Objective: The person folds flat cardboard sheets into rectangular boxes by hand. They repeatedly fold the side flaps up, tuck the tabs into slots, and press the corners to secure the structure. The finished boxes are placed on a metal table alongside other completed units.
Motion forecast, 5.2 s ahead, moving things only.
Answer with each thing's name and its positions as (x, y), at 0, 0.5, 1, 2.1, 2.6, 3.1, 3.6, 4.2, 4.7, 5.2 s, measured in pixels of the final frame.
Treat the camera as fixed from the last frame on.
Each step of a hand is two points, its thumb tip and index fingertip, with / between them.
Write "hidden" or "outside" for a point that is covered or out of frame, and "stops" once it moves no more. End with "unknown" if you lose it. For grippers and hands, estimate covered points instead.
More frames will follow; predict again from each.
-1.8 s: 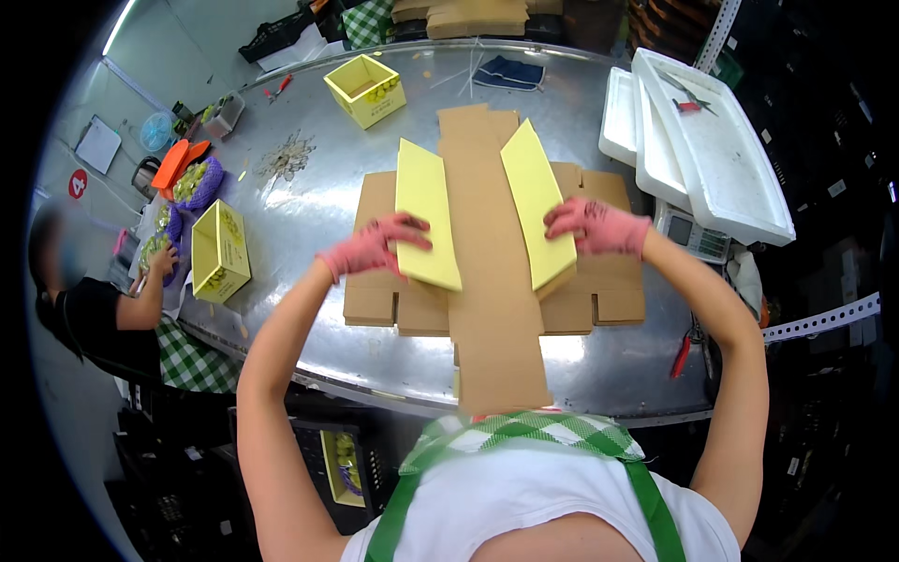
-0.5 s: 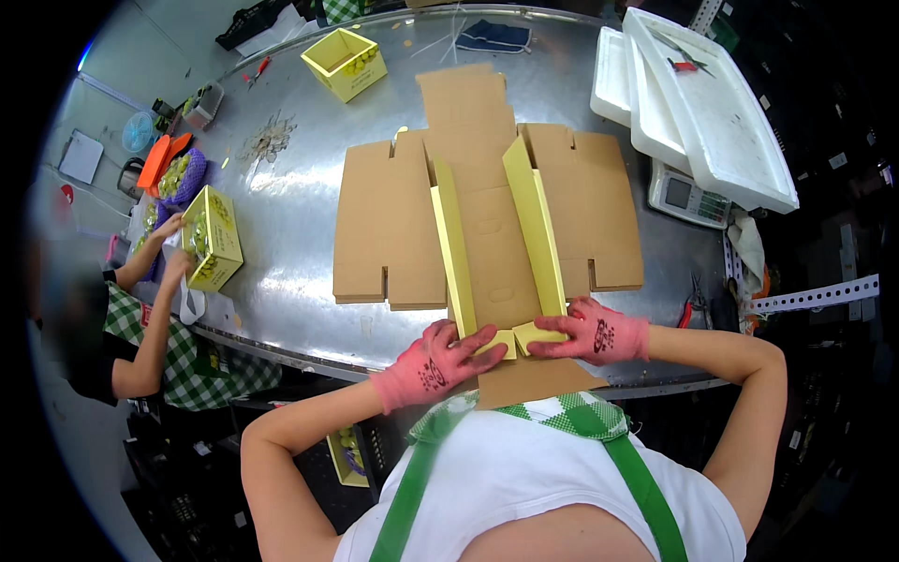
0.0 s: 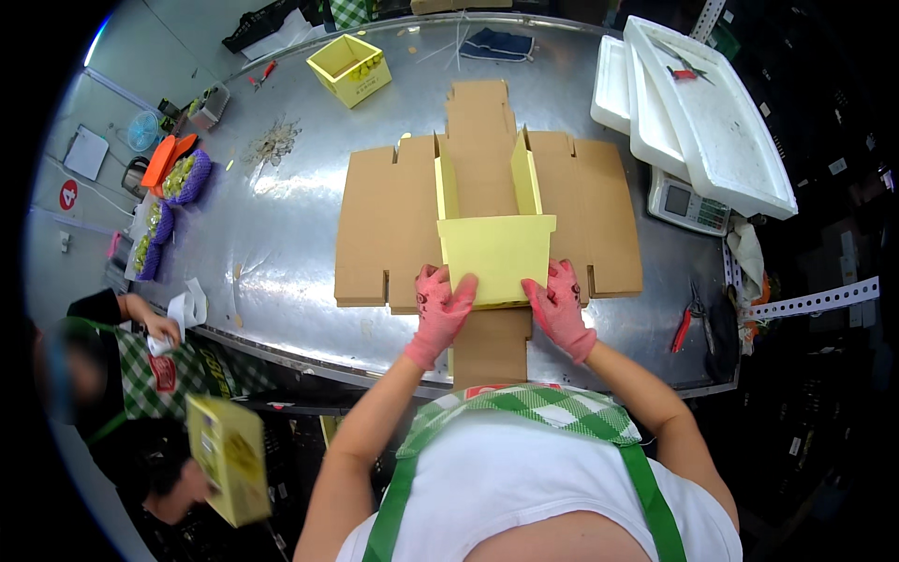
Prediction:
yellow folding cardboard box: (490, 225) (487, 218) (483, 223) (492, 241) (489, 237) (480, 224) (487, 232) (479, 212) (490, 258) (499, 292)
left hand: (476, 284)/(471, 272) (489, 286)/(475, 251) (478, 316)/(473, 295) (506, 357)/(529, 331) (519, 338)/(527, 318) (435, 276)/(438, 255) (460, 272)/(470, 265) (411, 261)/(410, 243) (437, 262)/(437, 238) (461, 247)/(469, 227)
right hand: (523, 289)/(521, 273) (513, 298)/(504, 253) (509, 308)/(512, 291) (516, 335)/(539, 279) (530, 321)/(542, 263) (514, 324)/(493, 300) (512, 327)/(480, 316) (493, 272)/(485, 225) (546, 263)/(548, 238) (533, 241)/(517, 225)

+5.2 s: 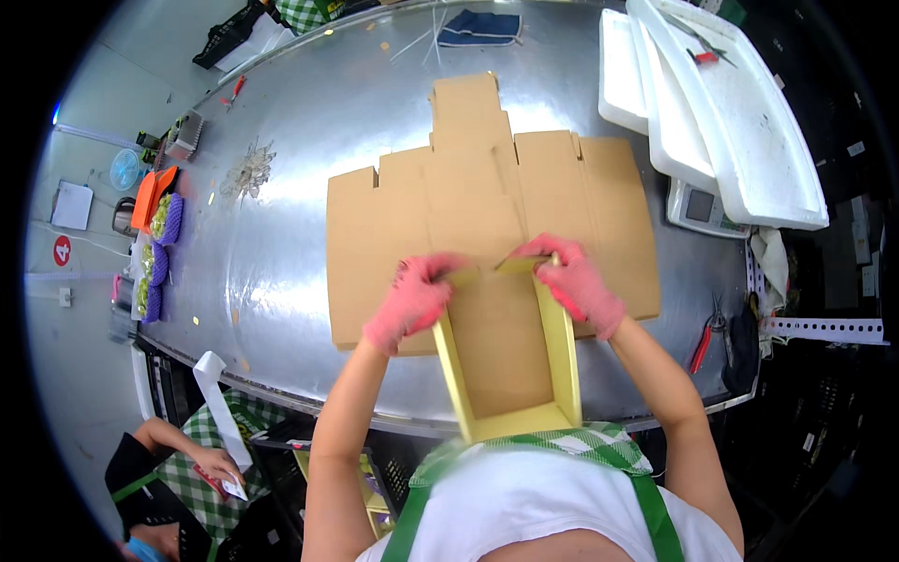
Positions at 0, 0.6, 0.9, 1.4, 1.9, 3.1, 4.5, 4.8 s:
yellow folding cardboard box: (503, 344) (501, 349) (494, 352) (503, 364) (477, 345) (488, 340) (508, 328) (508, 331)
left hand: (457, 290)/(465, 262) (493, 303)/(508, 278) (447, 303)/(447, 287) (468, 311)/(456, 282) (514, 279)/(502, 207) (520, 272)/(506, 218) (429, 242)/(445, 233) (423, 245)/(449, 244)
right hand: (538, 275)/(519, 256) (534, 156)/(497, 164) (520, 240)/(518, 267) (513, 304)/(497, 269) (509, 246)/(507, 226) (543, 217)/(541, 203) (449, 265)/(429, 237) (436, 265)/(420, 229)

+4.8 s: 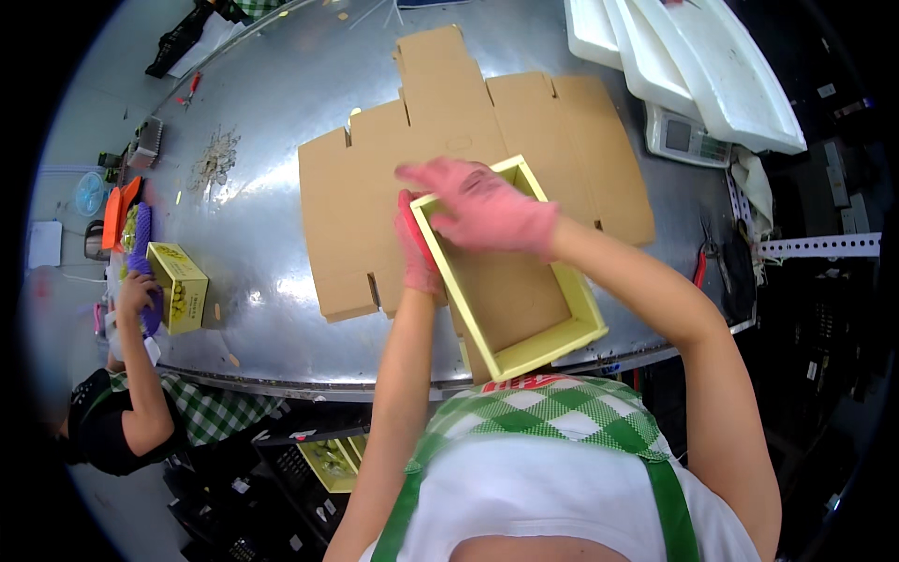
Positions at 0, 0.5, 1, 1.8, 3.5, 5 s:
yellow folding cardboard box: (507, 270) (494, 275) (496, 278) (247, 123) stops
left hand: (405, 193)/(432, 190) (398, 210)/(413, 179) (481, 336)/(450, 293) (275, 164)/(248, 180) (433, 225)/(419, 167) (290, 246)/(316, 216)
right hand: (425, 204)/(404, 169) (517, 158)/(490, 152) (564, 288)/(554, 272) (596, 191)/(605, 176) (535, 189)/(540, 150) (616, 111)/(603, 117)

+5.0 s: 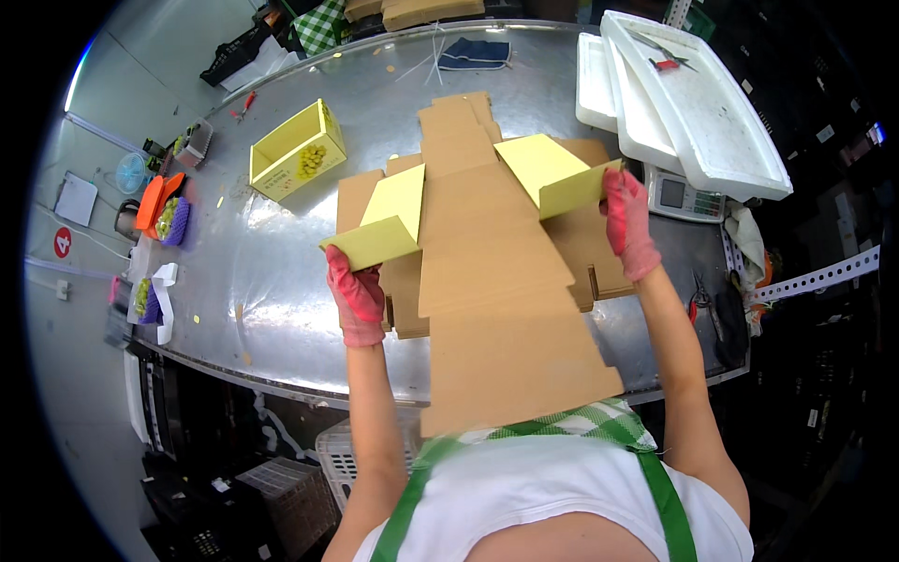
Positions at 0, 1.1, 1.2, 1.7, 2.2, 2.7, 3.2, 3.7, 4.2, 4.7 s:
yellow folding cardboard box: (485, 232) (475, 227) (472, 224) (469, 218) (473, 227) (474, 244) stops
left hand: (329, 254)/(353, 236) (459, 298)/(456, 277) (456, 277)/(439, 250) (480, 303)/(460, 284) (489, 315)/(498, 284) (494, 340)/(520, 303) (485, 344)/(523, 303) (480, 350)/(514, 318) (413, 278)/(409, 250) (448, 293)/(441, 261)
right hand: (601, 169)/(592, 175) (512, 291)/(510, 267) (505, 279)/(513, 245) (502, 290)/(508, 272) (516, 294)/(522, 242) (522, 339)/(526, 277) (512, 335)/(524, 272) (521, 331)/(523, 280) (498, 328)/(473, 300) (497, 340)/(464, 331)

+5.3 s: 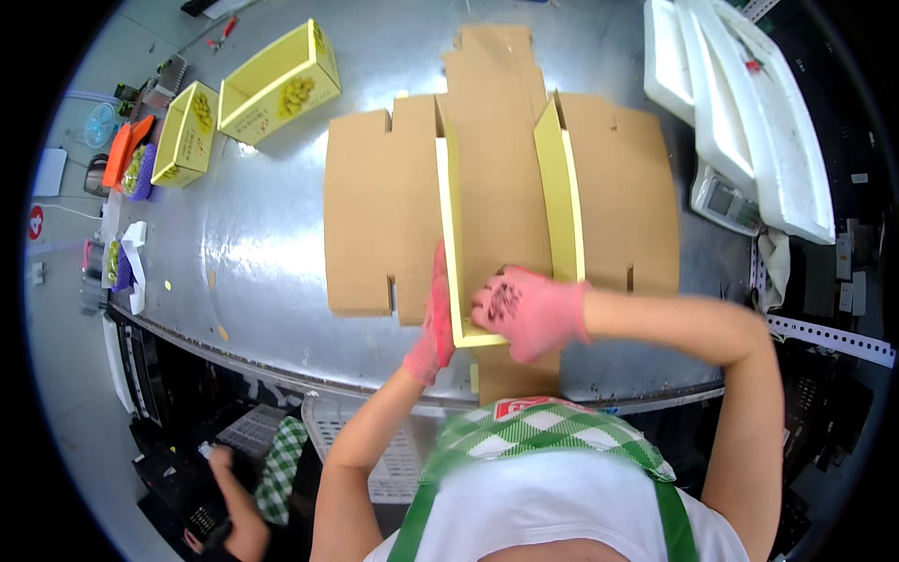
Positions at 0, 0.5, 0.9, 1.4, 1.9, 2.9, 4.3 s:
yellow folding cardboard box: (508, 232) (501, 237) (505, 327) (500, 329) (494, 334) (492, 333) (491, 277)
left hand: (456, 282)/(448, 244) (456, 150)/(445, 117) (499, 278)/(510, 250) (484, 277)/(501, 251) (421, 255)/(411, 220) (500, 267)/(485, 213) (509, 204)/(501, 155)
right hand: (517, 354)/(494, 326) (541, 150)/(533, 128) (536, 263)/(516, 245) (539, 129)/(497, 142) (528, 281)/(507, 245) (514, 251)/(510, 229) (535, 173)/(510, 171)

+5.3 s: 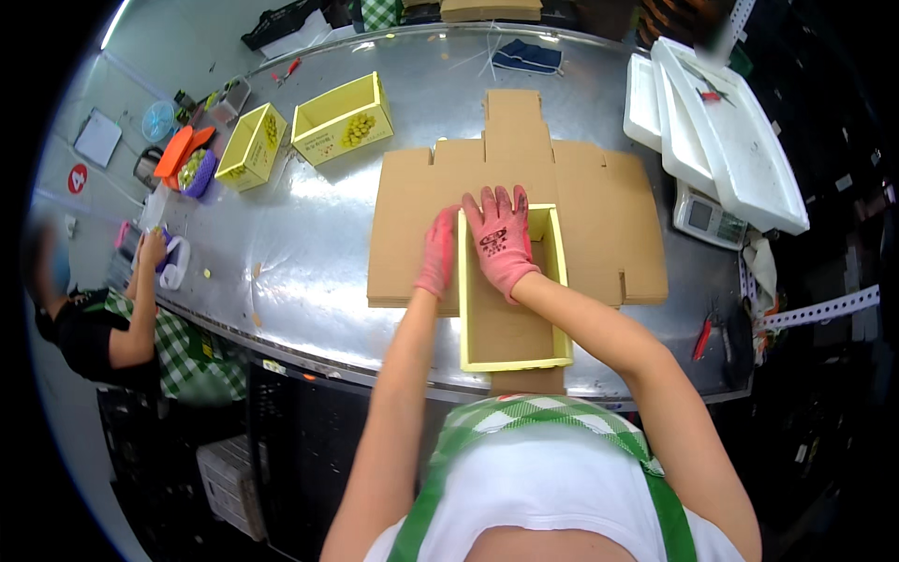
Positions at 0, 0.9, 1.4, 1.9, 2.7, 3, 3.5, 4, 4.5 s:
yellow folding cardboard box: (513, 288) (525, 280) (518, 292) (511, 291) (499, 243) (393, 140) (321, 126) stops
left hand: (443, 209)/(456, 207) (452, 210)/(477, 209) (401, 227)/(411, 210) (429, 227)/(444, 212) (449, 250)/(441, 225) (346, 153)/(364, 148) (371, 191)/(331, 188) (369, 254)/(351, 272) (478, 258)/(464, 255)
right hand: (487, 234)/(470, 189) (484, 225)/(470, 202) (598, 187)/(586, 179) (559, 204)/(548, 200) (553, 295)/(546, 272) (541, 233)/(533, 212) (637, 255)/(658, 245) (643, 251)/(657, 260) (559, 258)/(575, 248)

